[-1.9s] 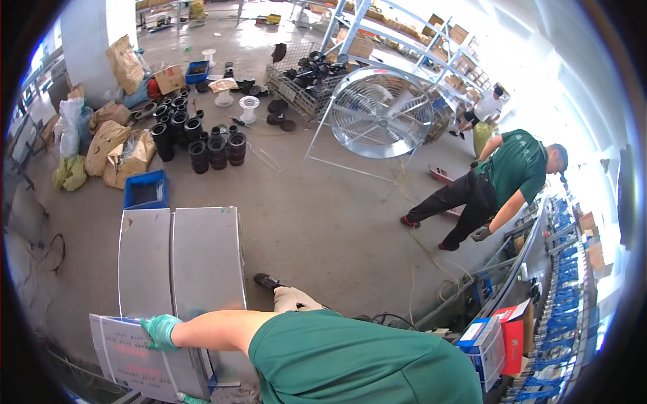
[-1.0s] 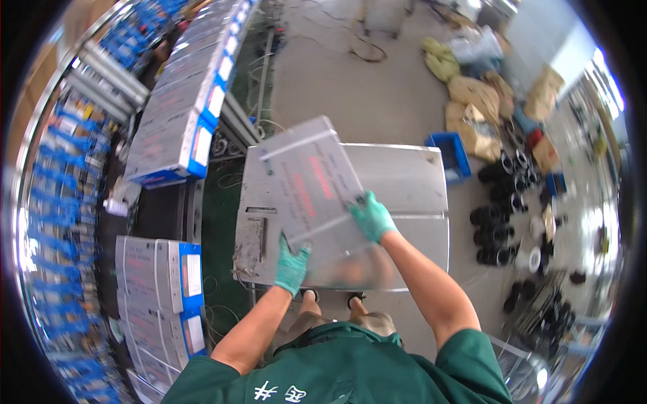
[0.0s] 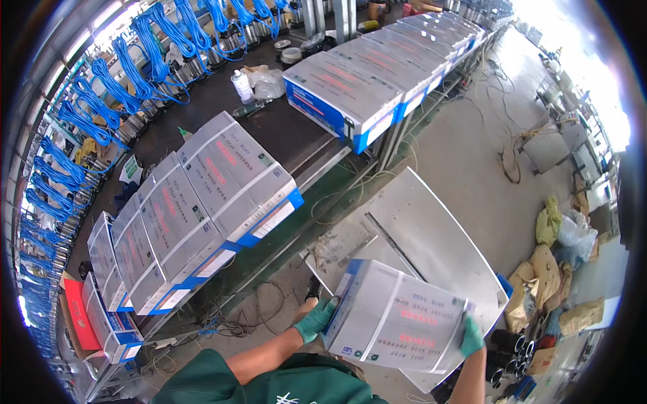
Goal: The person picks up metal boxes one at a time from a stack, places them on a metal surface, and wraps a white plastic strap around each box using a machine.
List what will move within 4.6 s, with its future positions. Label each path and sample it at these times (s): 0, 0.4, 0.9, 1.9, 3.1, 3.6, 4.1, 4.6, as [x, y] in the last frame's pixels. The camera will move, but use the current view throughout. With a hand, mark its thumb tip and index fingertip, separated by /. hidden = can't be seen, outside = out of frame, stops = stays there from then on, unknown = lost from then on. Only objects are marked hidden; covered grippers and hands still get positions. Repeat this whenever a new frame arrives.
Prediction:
silver and blue printed box: [399, 318] [358, 250] [202, 201] [184, 171] stops
steel-topped strapping machine: [404, 242] [404, 242] [404, 242] [407, 277] [460, 198] [464, 205] [481, 203] [481, 203]
silver and blue printed box: [342, 99] [342, 99] [342, 99] [342, 99] [342, 99] [342, 99] [340, 103] [340, 137]
left hand: [340, 300]/[338, 304] [307, 216]/[298, 197] [120, 151]/[128, 149] [304, 224]/[295, 241] [402, 148]/[392, 154] [433, 161]/[431, 148] [296, 77]/[283, 79] [259, 139]/[258, 143]
right hand: [466, 312]/[461, 305] [449, 291]/[431, 277] [285, 270]/[286, 236] [446, 377]/[433, 378] [516, 274]/[503, 286] [502, 250]/[501, 264] [401, 133]/[392, 135] [399, 129]/[384, 131]

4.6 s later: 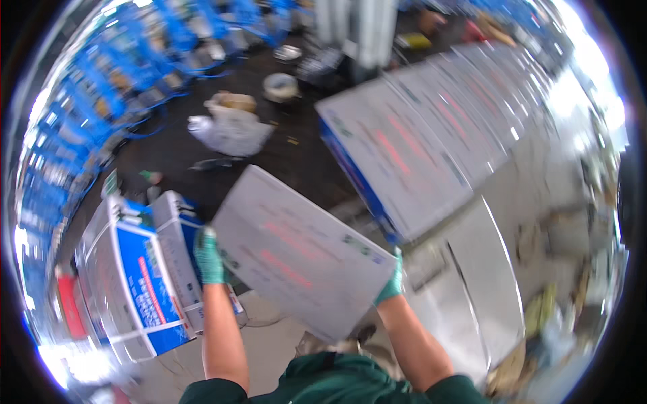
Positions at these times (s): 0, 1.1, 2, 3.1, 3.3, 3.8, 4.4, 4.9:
silver and blue printed box: [301, 252] [460, 329] [445, 315] [482, 355] [482, 355] [438, 307] [440, 313] [441, 314]
white plastic strap: hidden hidden hidden [528, 293] [477, 267] [477, 239] [479, 246] [474, 256]
left hand: [209, 228]/[212, 224] [496, 275]/[499, 255] [412, 317]/[415, 290] [490, 284]/[492, 278] [455, 207]/[462, 201] [438, 173]/[427, 162] [440, 215]/[438, 216] [438, 217]/[439, 212]
right hand: [390, 248]/[369, 245] [451, 369]/[441, 355] [456, 341]/[450, 336] [567, 316]/[569, 312] [568, 308]/[581, 301] [498, 288]/[505, 295] [501, 295]/[505, 302] [501, 297]/[506, 303]

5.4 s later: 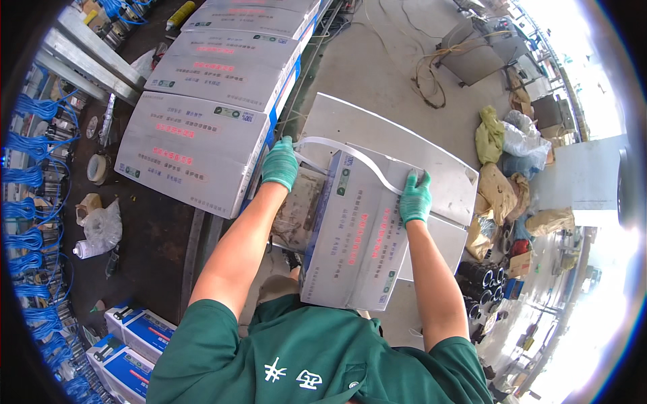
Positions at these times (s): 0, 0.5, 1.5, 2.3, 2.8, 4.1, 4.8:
silver and blue printed box: [359, 228] [359, 228] [360, 229] [355, 230] [381, 205] [399, 166] [378, 164]
white plastic strap: [349, 150] [349, 159] [367, 182] [367, 182] [386, 151] [395, 114] [395, 114]
white plastic strap: hidden hidden hidden hidden hidden [445, 210] [322, 160]
left hand: [287, 149]/[288, 141] [307, 157]/[306, 158] [325, 186]/[327, 172] [297, 260]/[306, 252] [305, 228]/[311, 222] [369, 204]/[379, 185] [215, 136]/[219, 118]
right hand: [412, 172]/[426, 171] [413, 173]/[426, 172] [413, 171]/[425, 172] [402, 206]/[405, 198] [385, 254]/[400, 225] [490, 224]/[493, 218] [404, 171]/[421, 161]

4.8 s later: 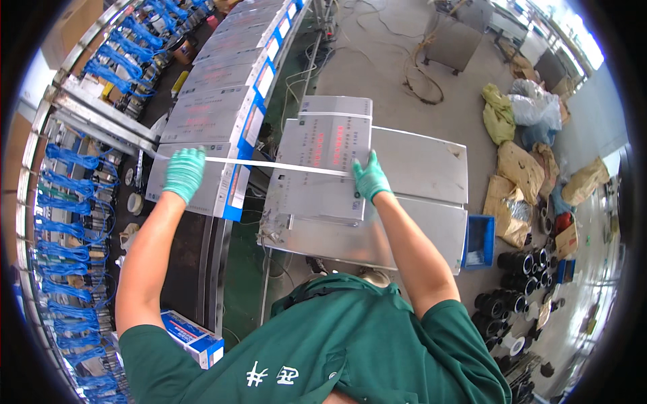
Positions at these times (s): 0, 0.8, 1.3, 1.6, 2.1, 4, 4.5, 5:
silver and blue printed box: [329, 159] [332, 158] [335, 157] [337, 157] [337, 158] [390, 246] [268, 276] [183, 285]
white plastic strap: [335, 114] [335, 114] [335, 114] [335, 114] [335, 114] [381, 252] [272, 278] [202, 290]
white plastic strap: [278, 166] [301, 154] [317, 167] [319, 167] [334, 176] [441, 241] [222, 285] [162, 270]
left hand: [198, 162]/[200, 151] [259, 165]/[261, 167] [283, 174]/[283, 177] [285, 175]/[285, 177] [297, 181]/[301, 177] [320, 259]/[331, 259] [206, 303]/[215, 293] [160, 284]/[154, 290]
right hand: [356, 159]/[377, 147] [361, 164]/[384, 154] [363, 166]/[387, 155] [364, 165]/[386, 155] [365, 163]/[385, 155] [448, 204]/[437, 188] [332, 202]/[317, 208] [225, 269]/[219, 257]

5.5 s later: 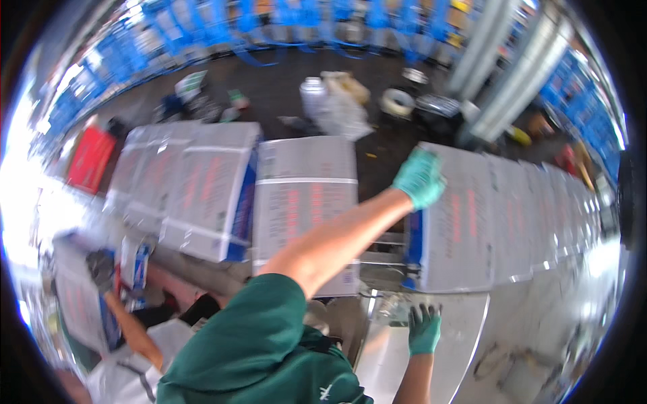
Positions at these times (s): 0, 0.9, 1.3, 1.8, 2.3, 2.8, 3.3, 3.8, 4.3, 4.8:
silver and blue printed box: [450, 220] [386, 276] [401, 358] [396, 368] [402, 379] [404, 384] stops
white plastic strap: hidden hidden hidden hidden hidden hidden [405, 400] outside [445, 331] [461, 341]
left hand: [440, 176]/[437, 162] [418, 191]/[396, 187] [472, 324]/[463, 304] [445, 317]/[453, 296] [394, 306]/[396, 287] [386, 315]/[393, 293] [400, 319]/[417, 308] outside [464, 268]/[472, 265] [478, 285]/[478, 284]
right hand: [438, 311]/[429, 304] [409, 338]/[400, 330] [367, 399]/[367, 386] [369, 403]/[371, 392] [402, 399]/[410, 398] [400, 402]/[406, 401] outside outside outside [438, 393]/[440, 401]

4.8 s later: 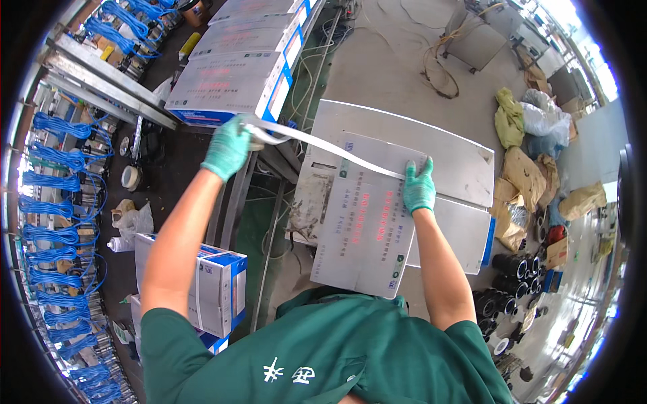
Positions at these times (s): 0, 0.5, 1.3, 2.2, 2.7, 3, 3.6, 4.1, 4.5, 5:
silver and blue printed box: [369, 215] [368, 212] [369, 212] [368, 216] [350, 211] [372, 191] [386, 142] [372, 139] [400, 143] [410, 146]
white plastic strap: [323, 144] [341, 153] [358, 163] [375, 170] [365, 169] [393, 139] [399, 97] [383, 93] [412, 101] [424, 106]
white plastic strap: hidden hidden hidden hidden hidden hidden [499, 216] [470, 205] [461, 195] [270, 51]
left hand: [251, 130]/[254, 128] [285, 152]/[289, 152] [310, 157]/[310, 155] [314, 245]/[315, 235] [304, 251]/[313, 247] [306, 220]/[315, 219] [319, 165]/[315, 166] [312, 163]/[308, 164] [344, 168]/[340, 149] [354, 152]/[360, 140]
right hand: [410, 164]/[431, 158] [416, 165]/[434, 160] [418, 166]/[432, 161] [412, 186]/[416, 179] [388, 265]/[387, 249] [401, 245]/[395, 234] [378, 199]/[404, 180] [482, 206]/[488, 208] [504, 203]/[504, 202] [405, 160]/[400, 131]

